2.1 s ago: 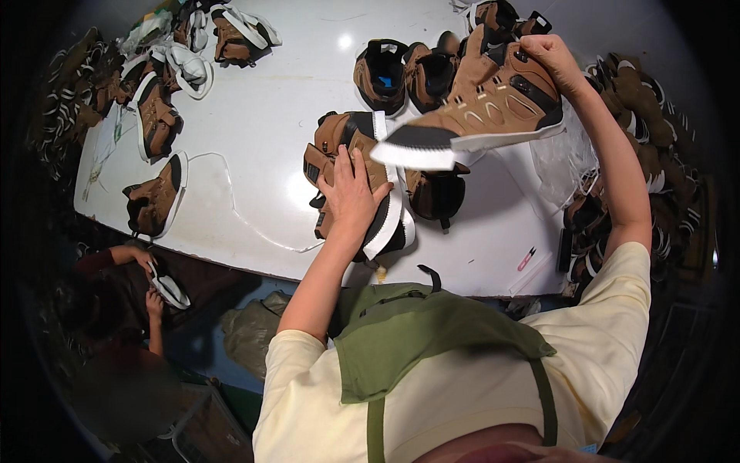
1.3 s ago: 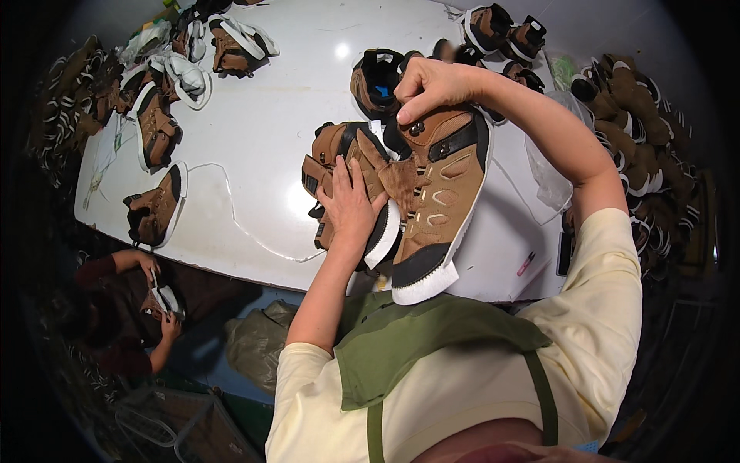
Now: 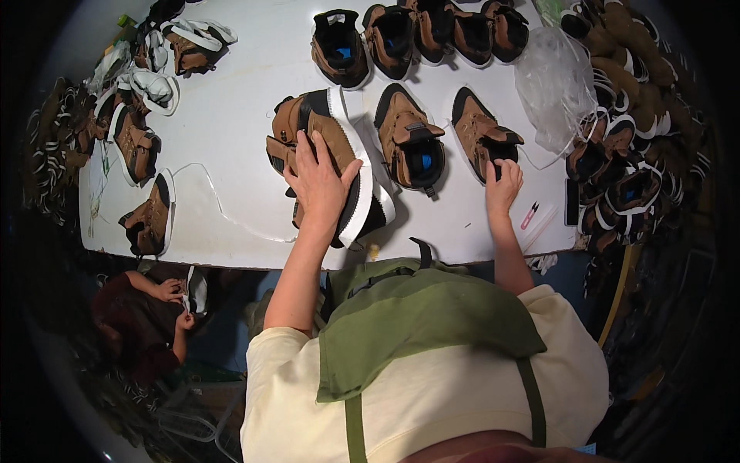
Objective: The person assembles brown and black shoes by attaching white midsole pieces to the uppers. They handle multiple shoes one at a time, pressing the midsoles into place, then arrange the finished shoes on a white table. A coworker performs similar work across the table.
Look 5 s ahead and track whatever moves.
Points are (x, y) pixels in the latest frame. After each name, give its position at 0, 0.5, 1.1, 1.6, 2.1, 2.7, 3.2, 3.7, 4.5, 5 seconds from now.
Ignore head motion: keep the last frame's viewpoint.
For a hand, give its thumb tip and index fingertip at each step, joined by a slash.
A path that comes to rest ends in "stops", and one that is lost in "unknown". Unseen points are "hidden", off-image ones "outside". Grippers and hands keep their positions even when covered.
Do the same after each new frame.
brown and black shoe upper with white edging: (409, 139) (402, 137) (400, 136) (419, 129) (290, 145) (279, 171) (264, 154) (271, 174) (297, 169) (313, 172)
left hand: (357, 162)/(315, 134) (357, 153)/(319, 126) (361, 155)/(325, 123) (361, 150)/(327, 122) (363, 152)/(333, 123) (345, 155)/(337, 132) (372, 137)/(340, 113) (369, 136)/(351, 106) (354, 192)/(324, 166) (365, 192)/(323, 169)
right hand: (488, 161)/(493, 162) (408, 167)/(424, 146) (413, 163)/(432, 146) (452, 156)/(461, 158) (387, 170)/(394, 153) (348, 211)/(348, 196) (365, 147)/(356, 123) (332, 193)/(325, 164) (327, 163)/(323, 152) (326, 127)/(302, 116)

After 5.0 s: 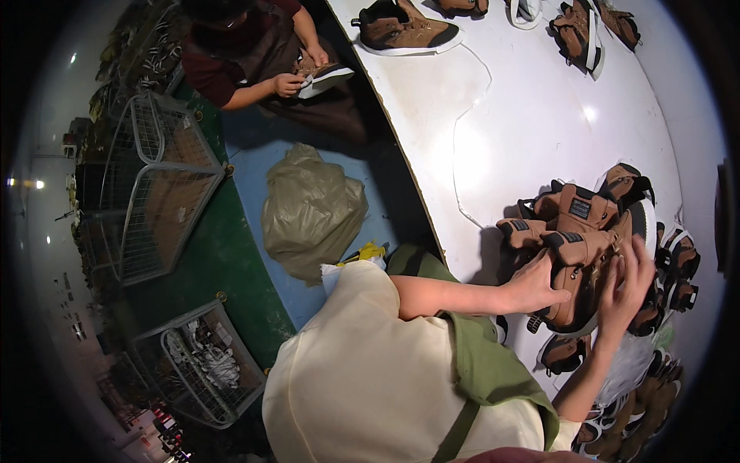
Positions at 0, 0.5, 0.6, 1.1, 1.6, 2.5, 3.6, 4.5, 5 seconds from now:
brown and black shoe upper with white edging: (564, 352) (564, 352) (564, 352) (564, 352) (564, 352) (564, 352) (528, 352) (547, 357) (544, 352)
brown and black shoe upper with white edging: (592, 264) (572, 254) (566, 253) (559, 242) (556, 236) (556, 228) stops
left hand: (564, 294)/(562, 243) (551, 280)/(542, 240) (543, 266)/(533, 227) (548, 307)/(563, 266) (542, 298)/(550, 264) (534, 284)/(552, 253) (539, 297)/(557, 262) (538, 297)/(560, 269) (538, 304)/(560, 272)
right hand: (616, 259)/(623, 240) (589, 235)/(601, 213) (583, 230)/(595, 209) (578, 227)/(591, 205) (582, 232)/(593, 212) (530, 356)/(546, 373) (555, 354)/(550, 346) (567, 315)/(569, 325) (534, 350)/(530, 335)

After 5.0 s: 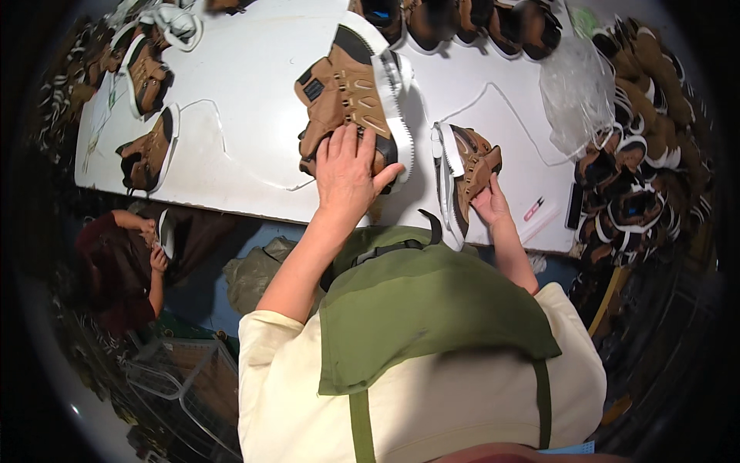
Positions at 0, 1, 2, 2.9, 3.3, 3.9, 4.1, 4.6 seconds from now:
brown and black shoe upper with white edging: (466, 179) (376, 112) (350, 68) (326, 95) (333, 92) (338, 84) (328, 85) (328, 85)
left hand: (397, 167)/(369, 130) (378, 174)/(369, 137) (380, 160)/(369, 135) (342, 129)/(338, 103) (369, 122)/(363, 90) unknown
right hand: (492, 172)/(477, 168) (311, 60)/(316, 50) (266, 99)/(277, 91) (318, 51)/(319, 28) (358, 27)/(342, 17) (365, 51)/(368, 49) (438, 38)/(438, 42) (485, 74)/(484, 69)

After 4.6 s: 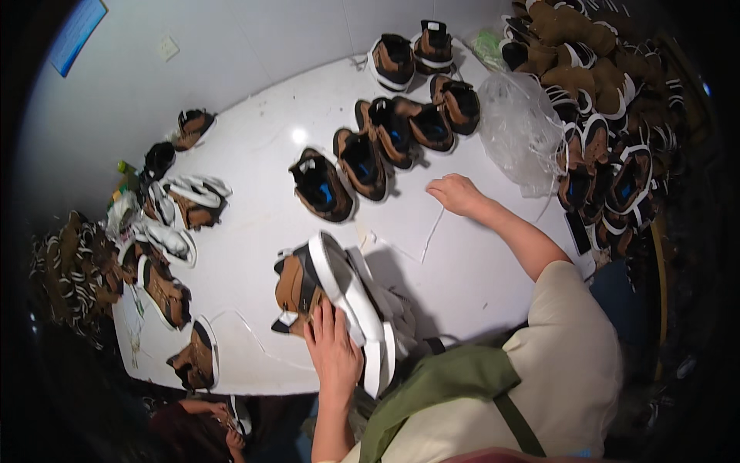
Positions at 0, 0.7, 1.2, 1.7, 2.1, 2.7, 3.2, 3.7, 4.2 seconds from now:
brown and black shoe upper with white edging: (392, 61) (395, 60) (406, 79) (429, 120) (470, 210) (392, 396) (358, 252) (311, 386) (297, 413)
left hand: (344, 338)/(337, 311) (354, 356)/(334, 330) (339, 358)/(332, 330) (332, 346)/(329, 314) (337, 334)/(331, 307) (347, 322)/(337, 301) (345, 322)/(336, 304) (353, 325)/(340, 301) (351, 331)/(345, 309)
right hand: (434, 198)/(431, 190) (390, 71)/(396, 50) (406, 57)/(407, 50) unknown

